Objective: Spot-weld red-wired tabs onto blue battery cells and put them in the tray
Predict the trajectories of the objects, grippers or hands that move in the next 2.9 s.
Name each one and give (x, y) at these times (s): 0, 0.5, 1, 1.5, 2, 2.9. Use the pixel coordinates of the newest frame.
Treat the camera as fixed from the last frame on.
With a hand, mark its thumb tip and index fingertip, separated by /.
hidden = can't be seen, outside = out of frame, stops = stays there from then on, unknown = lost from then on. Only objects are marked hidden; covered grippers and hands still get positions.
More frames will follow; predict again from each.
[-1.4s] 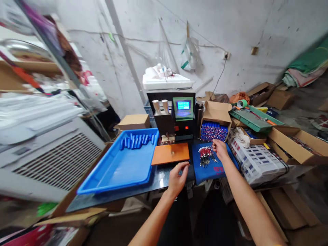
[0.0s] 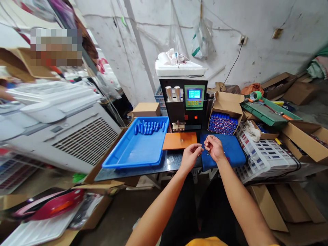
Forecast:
red-wired metal tab: (203, 146) (201, 148) (199, 149) (195, 149) (184, 146) (183, 138)
left hand: (203, 148)/(202, 146) (199, 151)/(198, 148) (199, 152)/(200, 151) (193, 150)/(193, 153) (176, 143)/(177, 145) (160, 125)/(160, 127)
right hand: (207, 137)/(208, 140) (205, 138)/(206, 141) (203, 139)/(204, 143) (197, 144)/(197, 145) (187, 143)/(189, 145) (183, 135)/(185, 138)

